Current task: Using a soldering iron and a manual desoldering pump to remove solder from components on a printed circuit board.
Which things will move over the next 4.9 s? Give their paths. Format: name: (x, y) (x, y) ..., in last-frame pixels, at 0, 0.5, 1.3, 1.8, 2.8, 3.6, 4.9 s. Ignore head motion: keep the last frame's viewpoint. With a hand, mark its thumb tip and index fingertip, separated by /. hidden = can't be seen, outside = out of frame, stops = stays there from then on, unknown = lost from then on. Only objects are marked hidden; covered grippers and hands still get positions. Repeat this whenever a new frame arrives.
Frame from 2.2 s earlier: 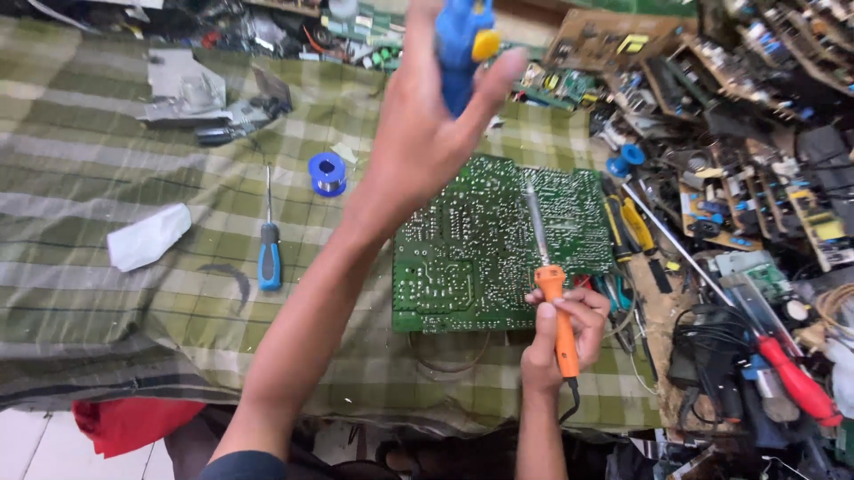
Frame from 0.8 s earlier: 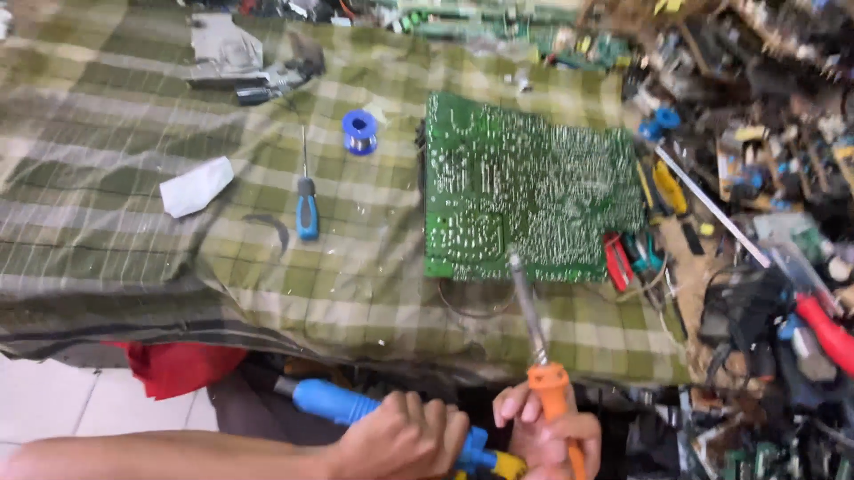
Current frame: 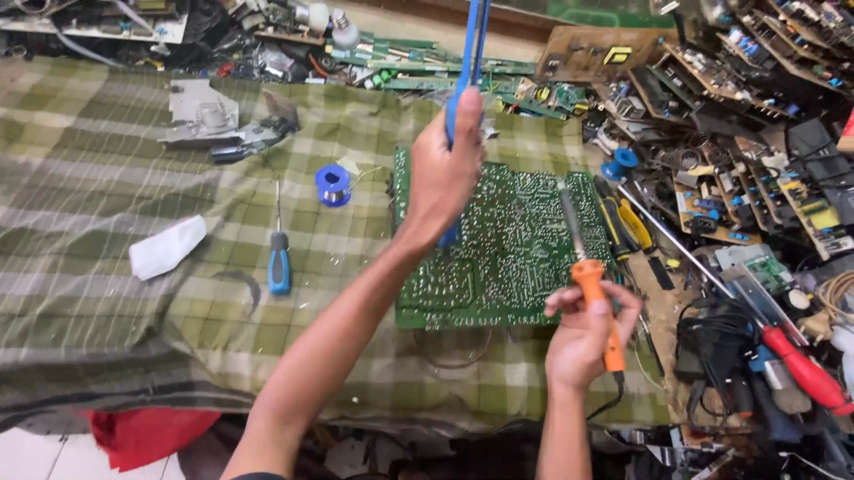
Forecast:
blue desoldering pump: (460, 113) (431, 130) (408, 126) (403, 126) (396, 124) (425, 88) (426, 82)
orange soldering iron: (588, 276) (527, 279) (515, 278) (509, 286) (506, 283) stops
left hand: (468, 99)/(478, 141) (419, 113)/(444, 152) (401, 115)/(430, 152) (398, 115)/(426, 152) (369, 110)/(415, 139) (403, 74)/(439, 96) (432, 74)/(454, 91)
right hand: (594, 300)/(601, 289) (536, 294)/(547, 298) (525, 289)/(536, 296) (512, 300)/(524, 309) (510, 300)/(518, 308) (516, 298)/(526, 309) (514, 296)/(525, 304)

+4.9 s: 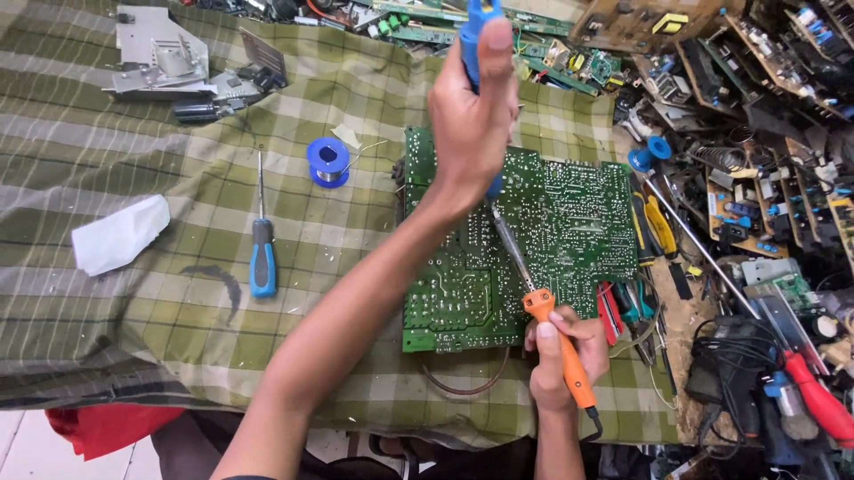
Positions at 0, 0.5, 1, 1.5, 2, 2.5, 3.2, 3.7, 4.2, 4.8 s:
blue desoldering pump: (480, 60) (584, 132) (507, 456) outside outside (460, 446) (476, 137) (447, 133) (435, 133) (430, 133)
orange soldering iron: (539, 303) (731, 382) outside outside outside (734, 457) (579, 299) (560, 303) (559, 303) (552, 307)
left hand: (499, 54)/(512, 73) (603, 175)/(599, 122) (542, 448)/(508, 444) outside outside (450, 451)/(457, 434) (472, 131)/(486, 166) (438, 130)/(464, 162) (433, 133)/(458, 162) (430, 134)/(456, 162)
right hand: (546, 326)/(556, 333) (742, 417)/(722, 408) outside outside outside outside (593, 322)/(601, 322) (576, 321)/(585, 325) (575, 321)/(583, 329) (567, 325)/(571, 333)

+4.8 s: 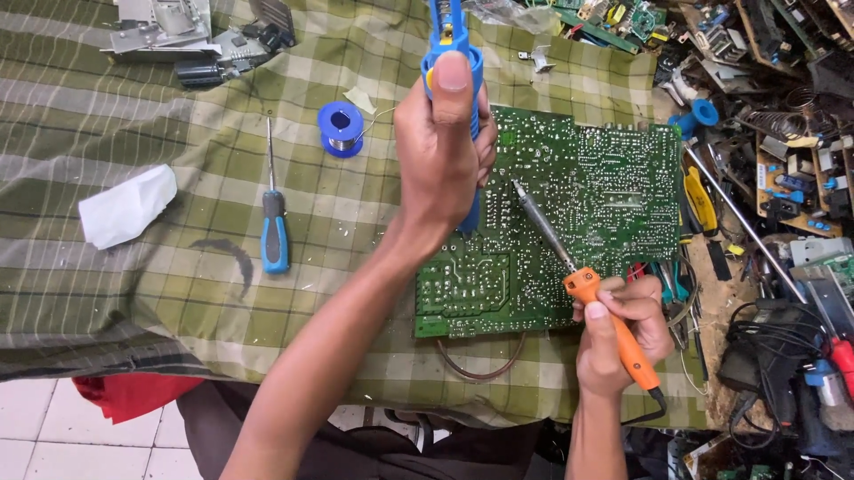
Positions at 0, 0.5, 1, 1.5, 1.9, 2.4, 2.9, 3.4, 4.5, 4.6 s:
blue desoldering pump: (456, 84) (460, 59) (499, 15) (507, 19) (506, 32) outside (400, 337) outside (627, 125) (579, 72)
orange soldering iron: (582, 285) (589, 284) (588, 283) (585, 283) (587, 281) (662, 293) (749, 381) outside (720, 360) (687, 323)
left hand: (458, 83)/(484, 121) (422, 30)/(481, 82) outside/(513, 16) outside/(523, 27) (487, 1)/(518, 45) outside (417, 371)/(430, 297) outside (756, 122)/(633, 142) (594, 32)/(590, 104)
right hand: (598, 305)/(601, 314) (603, 305)/(601, 313) (604, 303)/(602, 312) (600, 304)/(601, 313) (603, 302)/(605, 314) (678, 316)/(684, 324) (837, 471)/(765, 397) outside (730, 397)/(716, 378) (694, 348)/(711, 339)

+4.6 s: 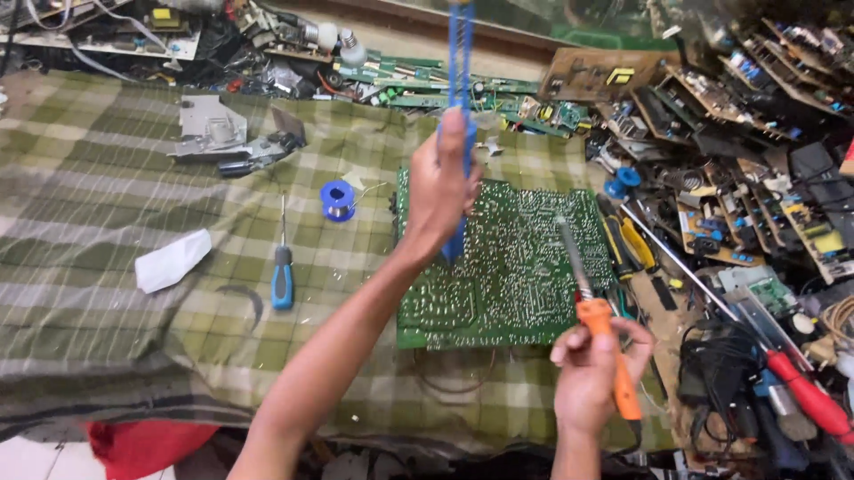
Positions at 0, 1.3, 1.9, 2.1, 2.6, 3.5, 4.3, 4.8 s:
blue desoldering pump: (458, 140) (406, 142) (406, 143) (409, 143) (416, 148) (433, 122) (451, 130) (375, 80)
orange soldering iron: (594, 313) (520, 307) (513, 305) (511, 307) (507, 309) (525, 304) (524, 305) (654, 276)
left hand: (450, 119)/(476, 158) (387, 139)/(428, 172) (390, 141)/(428, 173) (394, 143)/(431, 174) (395, 142)/(435, 174) (406, 108)/(442, 128) (442, 114)/(460, 136) (339, 55)/(369, 59)
right hand: (599, 330)/(615, 324) (524, 321)/(539, 331) (511, 322)/(529, 334) (508, 323)/(522, 337) (505, 323)/(514, 332) (524, 323)/(538, 332) (525, 325)/(538, 330) (664, 295)/(674, 292)

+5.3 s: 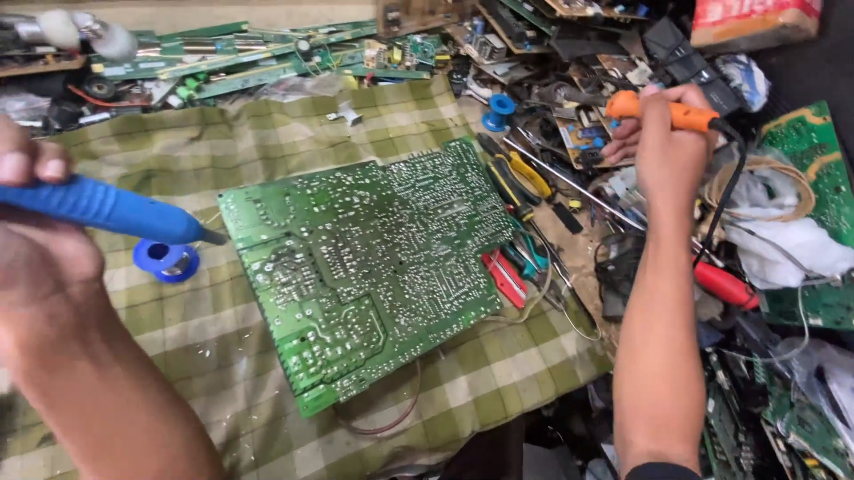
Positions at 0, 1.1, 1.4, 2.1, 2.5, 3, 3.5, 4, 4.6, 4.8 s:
orange soldering iron: (627, 107) (573, 103) stops
large green circuit board: (374, 267) (374, 267) (370, 260) (266, 180) (311, 168) (347, 166) (359, 180) (362, 213) stops
right hand: (648, 89)/(646, 106) (402, 330)/(396, 278) (325, 403)/(328, 390) (195, 210)/(212, 208) (312, 250)/(304, 249) (308, 199)/(301, 204) (337, 227)/(332, 229) (336, 188)/(335, 200) (340, 207)/(339, 211) (343, 221)/(344, 224)

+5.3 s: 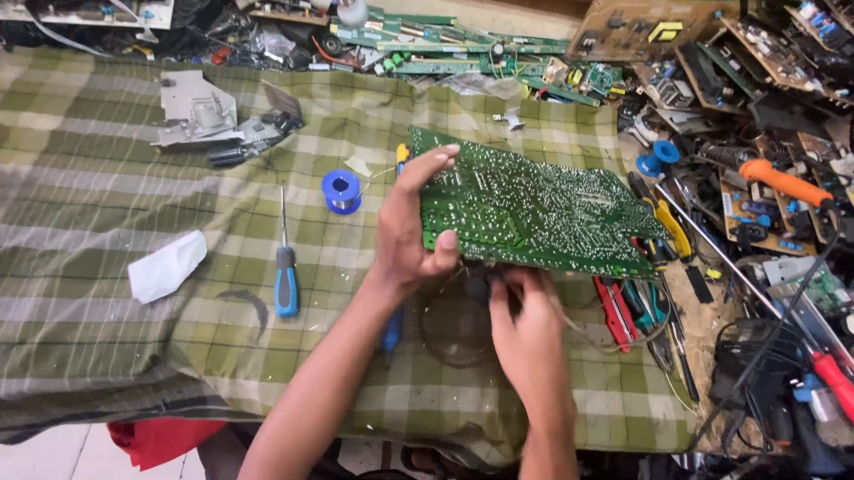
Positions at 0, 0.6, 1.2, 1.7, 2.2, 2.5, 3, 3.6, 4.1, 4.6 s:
large green circuit board: (534, 207) (528, 246) (490, 253) (500, 238) (561, 160) (557, 163) (562, 178) (549, 181) (541, 170) (540, 173)
small black capacitor: hidden (556, 379) (540, 102) (402, 98) stops
left hand: (452, 233)/(445, 161) (462, 320)/(454, 205) (453, 341)/(440, 206) (460, 313)/(451, 191) (462, 111)/(461, 63) (459, 116)/(458, 68) (465, 191)/(469, 109) (460, 251)/(465, 148) stops
right hand: (496, 290)/(496, 284) (539, 429)/(554, 411) (497, 153)/(509, 110) (531, 352)/(526, 327) (519, 230)/(515, 211) (500, 171)/(493, 171) (497, 194)/(498, 201) (481, 192)/(478, 193) (489, 210)/(485, 208) (490, 216)/(487, 213)

